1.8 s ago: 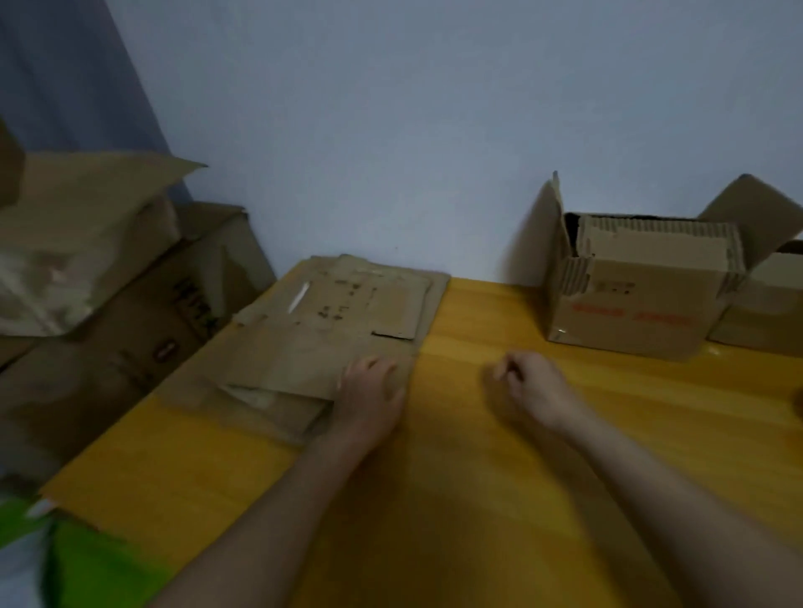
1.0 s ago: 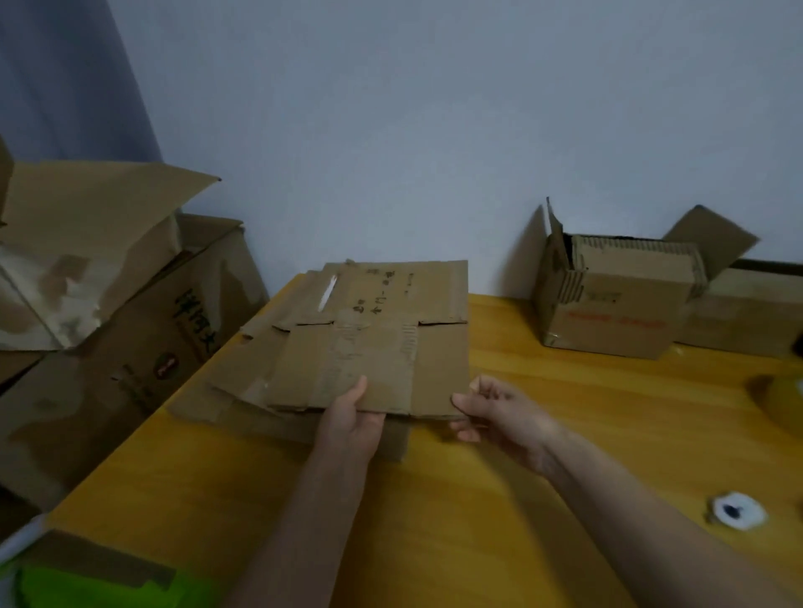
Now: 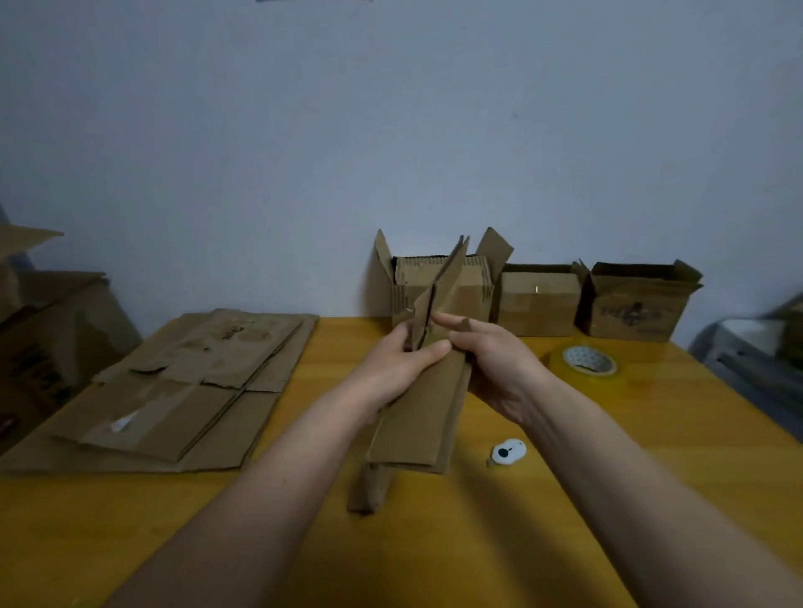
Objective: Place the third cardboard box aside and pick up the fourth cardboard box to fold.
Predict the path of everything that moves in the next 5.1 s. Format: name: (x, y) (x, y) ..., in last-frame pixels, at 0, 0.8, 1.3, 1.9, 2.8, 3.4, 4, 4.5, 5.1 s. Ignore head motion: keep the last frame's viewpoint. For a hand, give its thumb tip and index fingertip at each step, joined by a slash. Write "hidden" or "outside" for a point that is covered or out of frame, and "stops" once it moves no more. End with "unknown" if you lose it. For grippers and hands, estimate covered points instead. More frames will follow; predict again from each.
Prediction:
small brown cardboard box with white label strip: (424, 382) (411, 377) (416, 391) (438, 334) (437, 399) (429, 397) (430, 372) (448, 391) (411, 384)
left hand: (447, 332)/(432, 318) (350, 312)/(367, 331) (400, 356)/(431, 324) (390, 312)/(390, 319) (505, 474)/(477, 388) (396, 358)/(409, 353) (381, 331)/(392, 327) (346, 322)/(341, 326) (356, 320)/(337, 313)
right hand: (445, 333)/(425, 316) (482, 340)/(496, 303) (497, 337)/(486, 324) (464, 332)/(452, 316) (463, 328)/(446, 339) (462, 365)/(453, 320) (472, 282)/(496, 290) (519, 332)/(506, 324) (484, 338)/(479, 321)

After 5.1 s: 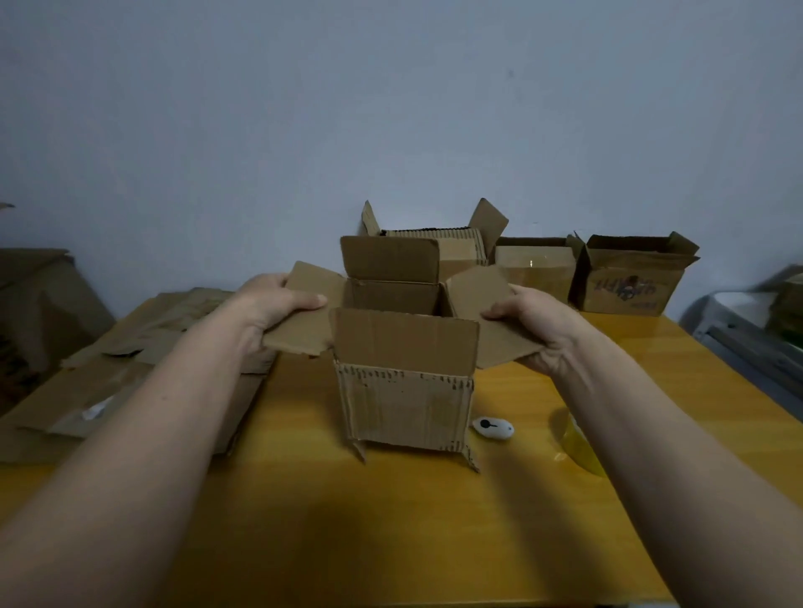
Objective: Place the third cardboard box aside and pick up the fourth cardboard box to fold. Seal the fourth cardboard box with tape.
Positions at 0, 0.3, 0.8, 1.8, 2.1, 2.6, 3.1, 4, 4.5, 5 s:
small brown cardboard box with white label strip: (404, 364) (404, 361) (404, 384) (427, 395) (431, 395) (431, 393) (427, 398) (420, 404) (420, 426) (446, 424)
thin roll of yellowish clear tape: (580, 445) (580, 445) (580, 445) (580, 445) (580, 445) (580, 445) (580, 445) (580, 445) (580, 445) (609, 440)
left hand: (344, 298)/(324, 290) (319, 325)/(335, 369) (333, 333)/(358, 349) (361, 373)/(355, 298) (406, 386)/(365, 321) (420, 415)/(403, 356) (412, 396)/(390, 346) (437, 454)/(414, 379) (461, 437)/(429, 359) (515, 410)/(475, 346)
right hand: (481, 315)/(476, 297) (472, 324)/(459, 306) (462, 337)/(442, 321) (513, 403)/(482, 362) (469, 404)/(468, 397) (458, 384)/(488, 317) (425, 358)/(438, 313) (452, 374)/(430, 368) (466, 355)/(474, 331) (579, 420)/(575, 411)

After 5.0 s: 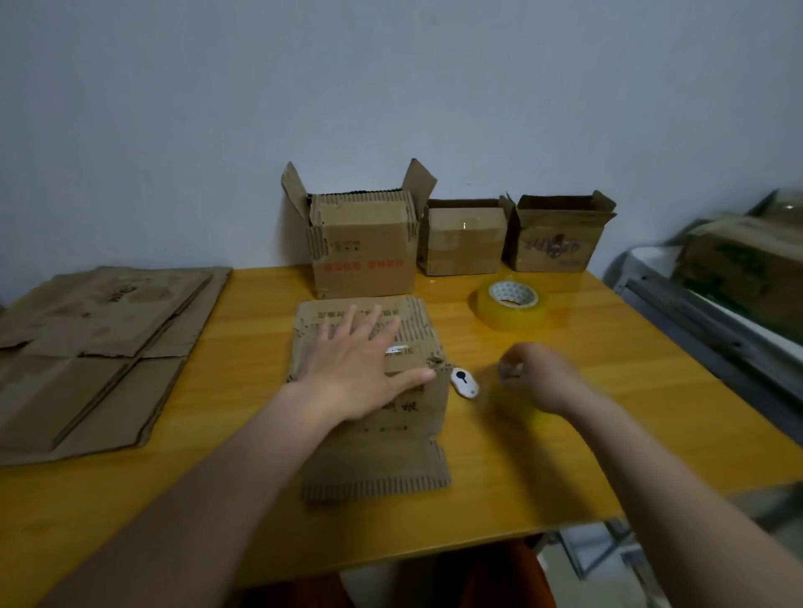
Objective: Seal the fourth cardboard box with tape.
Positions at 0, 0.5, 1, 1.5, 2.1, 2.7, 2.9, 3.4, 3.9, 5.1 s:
small brown cardboard box with white label strip: (374, 389) (377, 383) (376, 389) (376, 389) (376, 389) (374, 386) (372, 387) (382, 378) (388, 379) (348, 353)
thin roll of yellowish clear tape: (521, 389) (450, 280) (365, 293) (357, 281) (352, 295) (350, 301) (353, 301) (395, 292) (400, 293) (438, 345)
left hand: (435, 368)/(399, 309) (431, 354)/(381, 274) (355, 305)/(354, 305) (318, 300)/(329, 305) (277, 319)/(286, 334) (293, 344)/(268, 315) (370, 350)/(314, 292) (378, 374)/(319, 302) (397, 373)/(347, 291) (341, 355)/(341, 303)
right hand: (502, 373)/(500, 365) (459, 308)/(460, 310) (389, 310)/(375, 275) (374, 297)/(384, 261) (390, 288)/(378, 287) (372, 303)/(370, 293) (376, 303)/(372, 293) (423, 282)/(414, 259) (423, 289)/(414, 282) (438, 341)/(437, 326)

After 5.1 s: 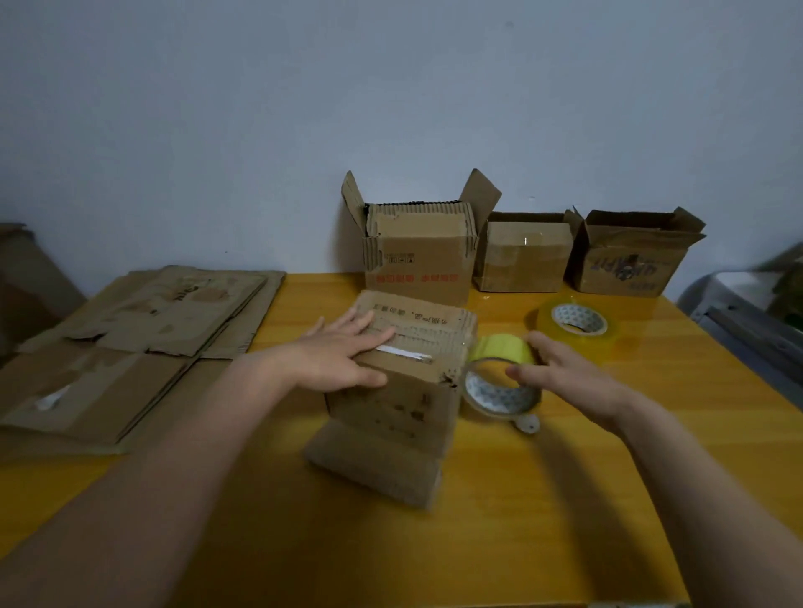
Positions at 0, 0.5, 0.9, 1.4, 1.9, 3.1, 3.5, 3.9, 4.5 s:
small brown cardboard box with white label strip: (401, 376) (377, 345) (382, 346) (386, 348) (381, 337) stops
thin roll of yellowish clear tape: (502, 377) (395, 417) (408, 471) (406, 465) (406, 465) (403, 453) (401, 451) (397, 447) (404, 456)
small white box cutter: (527, 422) (527, 422) (527, 422) (520, 406) (411, 365) (477, 396) (483, 441) stops
left hand: (395, 379)/(396, 322) (361, 379)/(395, 326) (407, 367)/(400, 323) (416, 413)/(397, 323) (407, 408)/(391, 305) (392, 386)/(381, 379) (393, 385)/(385, 380) (378, 392)/(378, 387) (392, 382)/(395, 387)
right hand: (500, 372)/(500, 356) (405, 395)/(408, 424) (400, 413)/(411, 455) (519, 406)/(535, 418) (420, 372)/(403, 354) (482, 404)/(480, 385) (430, 361)/(432, 336) (381, 353)/(374, 310) (398, 384)/(400, 393)

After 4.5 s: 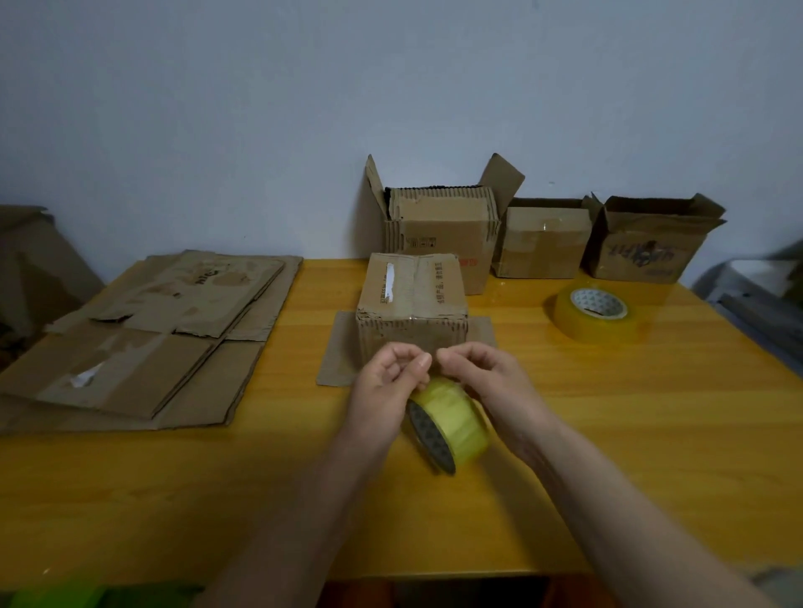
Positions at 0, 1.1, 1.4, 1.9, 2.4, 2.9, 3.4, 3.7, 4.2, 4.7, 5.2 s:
small brown cardboard box with white label strip: (412, 313) (412, 313) (412, 313) (412, 313) (412, 313) (412, 313) (412, 313) (418, 320) (407, 346) (400, 339) (408, 344)
thin roll of yellowish clear tape: (445, 426) (458, 423) (453, 422) (455, 417) (491, 417) (536, 414) (610, 403) (628, 401) stops
left hand: (427, 358)/(430, 362) (450, 383)/(443, 345) (444, 382)/(436, 357) (452, 375)/(450, 374) (481, 369)/(480, 366) (531, 353)/(533, 358) (463, 310)/(471, 294) (380, 307)/(384, 295) (396, 346)/(374, 335) (394, 356)/(403, 350) (404, 357)/(408, 346)
right hand: (434, 359)/(435, 369) (462, 359)/(462, 373) (460, 363)/(460, 379) (472, 369)/(462, 383) (488, 382)/(479, 346) (564, 370)/(589, 388) (615, 416)/(590, 374) (490, 341)/(475, 312) (411, 349)/(418, 307) (387, 328)/(379, 312) (373, 287)/(381, 272)

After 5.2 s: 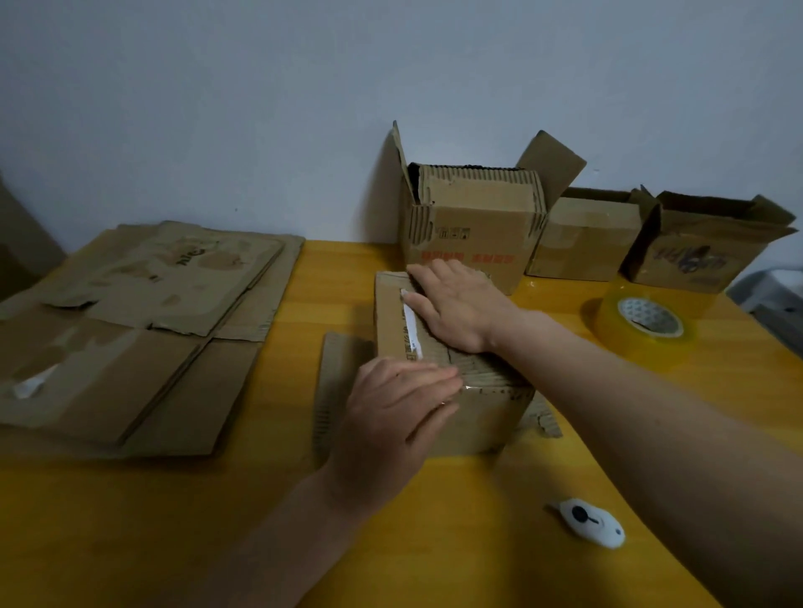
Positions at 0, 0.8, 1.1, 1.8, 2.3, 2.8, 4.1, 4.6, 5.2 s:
small brown cardboard box with white label strip: (445, 364) (449, 360) (446, 360) (449, 359) (445, 358) (441, 351) (473, 384) stops
thin roll of yellowish clear tape: (711, 451) (711, 451) (711, 451) (711, 451) (711, 451) (711, 451) (698, 467) (695, 463) (687, 407)
left hand: (452, 391)/(455, 376) (462, 379)/(458, 371) (464, 389)/(448, 361) (450, 390)/(470, 373) (463, 390)/(470, 373) (481, 397)/(416, 324) (637, 478)/(618, 416) (642, 461)/(630, 449) (609, 427)/(612, 440)
right hand: (405, 290)/(410, 269) (437, 264)/(443, 275) (435, 331)/(440, 275) (443, 305)/(475, 237) (432, 269)/(429, 274) (518, 338)/(523, 340) (694, 508)/(686, 480) (690, 493)/(710, 494) (690, 425)/(712, 372)

